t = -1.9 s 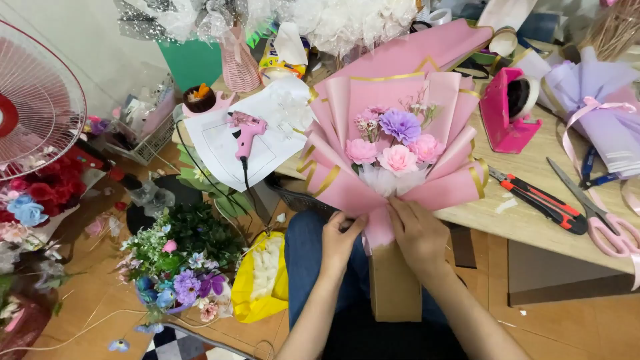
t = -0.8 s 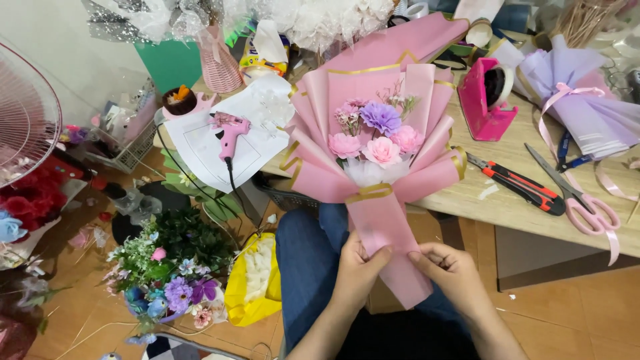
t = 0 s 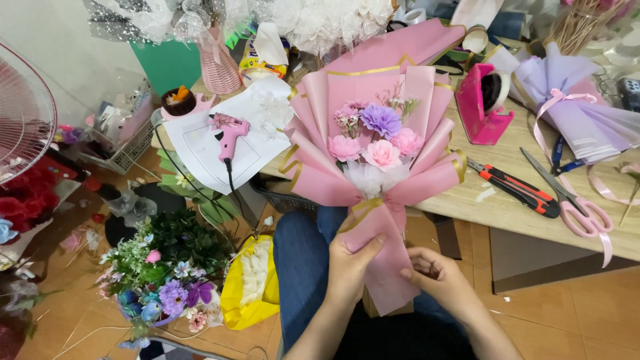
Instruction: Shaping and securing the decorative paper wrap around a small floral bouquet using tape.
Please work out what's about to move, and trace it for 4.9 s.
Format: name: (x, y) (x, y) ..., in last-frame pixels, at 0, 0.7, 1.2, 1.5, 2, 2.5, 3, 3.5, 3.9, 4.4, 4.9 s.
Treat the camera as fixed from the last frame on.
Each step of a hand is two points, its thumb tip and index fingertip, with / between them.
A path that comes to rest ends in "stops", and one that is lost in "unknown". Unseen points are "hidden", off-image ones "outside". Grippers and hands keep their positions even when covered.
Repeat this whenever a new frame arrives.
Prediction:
small folded pink wrapping sheet with gold edge: (380, 256) (374, 264) (381, 258) (376, 263) (372, 228) (368, 226) (361, 234) (366, 248) (352, 233) (357, 245) (351, 245)
left hand: (384, 234)/(373, 204) (368, 226)/(363, 203) (346, 221)/(326, 192) (382, 246)/(366, 222) (396, 254)/(381, 228) (392, 250)/(388, 244) (387, 247)/(386, 237) (386, 246)/(382, 237) (381, 245)/(381, 241) (385, 247)/(376, 234) (386, 246)/(375, 230)
right hand: (402, 273)/(397, 258) (397, 281)/(398, 275) (405, 266)/(404, 269) (399, 269)/(401, 272) (401, 258)/(401, 260) (400, 253)/(398, 249) (399, 248)/(394, 236) (392, 246)/(392, 244) (385, 257)/(384, 247) (398, 248)/(394, 242) (393, 253)/(391, 249)

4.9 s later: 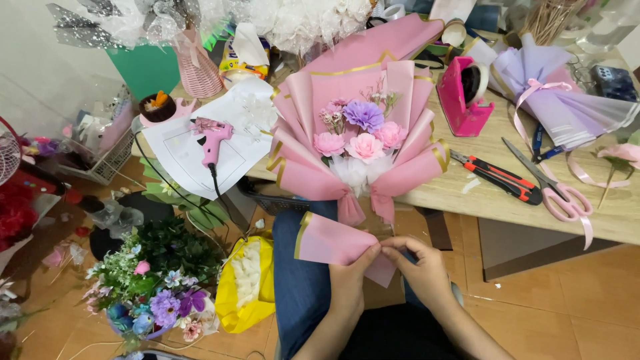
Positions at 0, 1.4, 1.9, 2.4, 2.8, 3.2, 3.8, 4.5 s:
small folded pink wrapping sheet with gold edge: (342, 246) (356, 235) (351, 244) (349, 257) (346, 245) (356, 234) (352, 238) (340, 195)
left hand: (377, 245)/(365, 230) (379, 251)/(357, 226) (386, 252)/(385, 241) (382, 254)/(373, 239) (381, 250)/(377, 241) (372, 251)/(339, 228) (375, 252)/(368, 241) (335, 229)/(327, 233)
right hand: (385, 252)/(382, 247) (396, 241)/(393, 242) (394, 244)/(390, 241) (388, 247)/(387, 246) (386, 257)/(384, 247) (400, 242)/(398, 237) (391, 249)/(389, 245) (374, 209)/(373, 209)

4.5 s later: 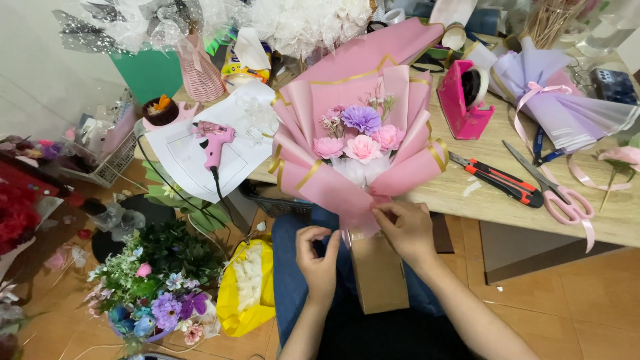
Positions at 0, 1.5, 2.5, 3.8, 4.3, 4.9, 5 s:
small folded pink wrapping sheet with gold edge: (340, 197) (333, 193) (336, 193) (335, 198) (329, 193) (325, 187) (323, 189)
left hand: (335, 231)/(327, 235) (345, 228)/(331, 218) (346, 217)/(339, 212) (345, 219)/(342, 212) (334, 217)/(329, 225) (354, 238)/(344, 217) (354, 235)/(343, 214)
right hand: (374, 211)/(373, 211) (364, 202)/(366, 206) (362, 204)/(367, 209) (352, 219)/(362, 205) (351, 206)/(360, 209) (358, 207)/(358, 213) (358, 205)/(356, 208)

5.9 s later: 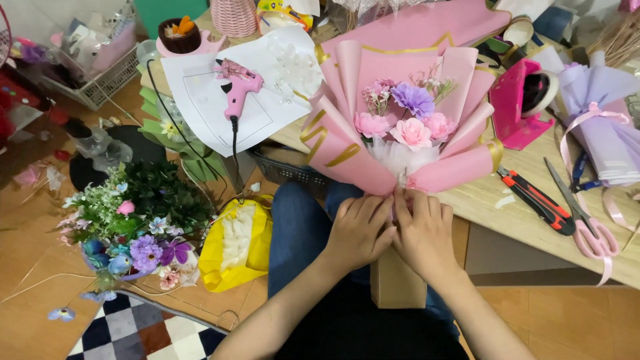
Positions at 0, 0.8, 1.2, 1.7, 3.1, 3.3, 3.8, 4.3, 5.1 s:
left hand: (397, 231)/(393, 198) (417, 252)/(394, 194) (419, 251)/(391, 192) (419, 250)/(392, 194) (415, 241)/(396, 190) (412, 244)/(397, 189) (414, 248)/(396, 191) (414, 248)/(397, 190) (421, 245)/(394, 192)
right hand: (389, 222)/(398, 192) (399, 208)/(398, 198) (434, 208)/(432, 203) (349, 158)/(338, 134) (416, 194)/(416, 189) (403, 213)/(404, 204) (388, 231)/(392, 206) (405, 237)/(403, 209) (346, 154)/(338, 143)

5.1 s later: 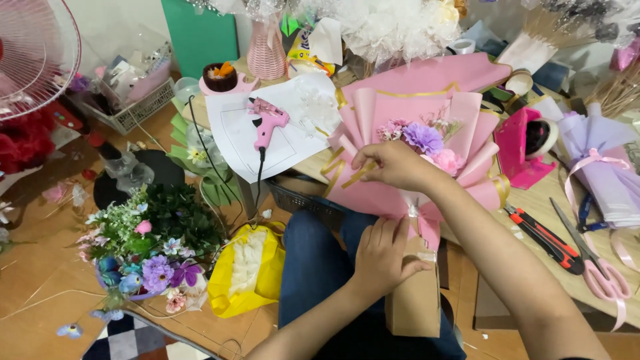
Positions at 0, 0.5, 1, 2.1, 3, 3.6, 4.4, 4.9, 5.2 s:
left hand: (432, 269)/(407, 218) (432, 264)/(408, 217) (415, 266)/(407, 218) (412, 261)/(402, 227) (391, 262)/(392, 229) (390, 193)/(377, 166) (378, 230)/(370, 217) (379, 219)/(385, 219) (377, 221)/(368, 220)
right hand: (364, 181)/(357, 171) (364, 173)/(362, 159) (414, 236)/(414, 227) (413, 227)/(412, 223) (407, 229)/(405, 230) (402, 219)/(402, 229) (396, 222)/(404, 232) (394, 223)/(402, 227) (391, 224)/(399, 227)

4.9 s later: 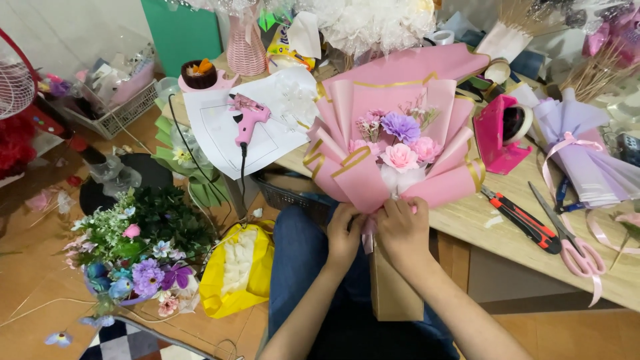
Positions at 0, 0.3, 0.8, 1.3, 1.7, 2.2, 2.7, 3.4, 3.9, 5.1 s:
left hand: (362, 210)/(368, 209) (359, 211)/(350, 211) (371, 247)/(374, 220) (383, 247)/(374, 218) (379, 238)/(372, 217) (373, 228)/(384, 211) (375, 215)/(382, 207) (379, 214)/(388, 203) (378, 218)/(383, 200) (393, 227)/(387, 206)
right hand: (378, 213)/(386, 217) (375, 214)/(383, 217) (380, 216)/(383, 219) (378, 214)/(384, 217) (376, 207)/(384, 211) (385, 233)/(390, 210) (381, 237)/(386, 211) (392, 226)/(391, 221) (393, 254)/(389, 237) (334, 179)/(345, 173)

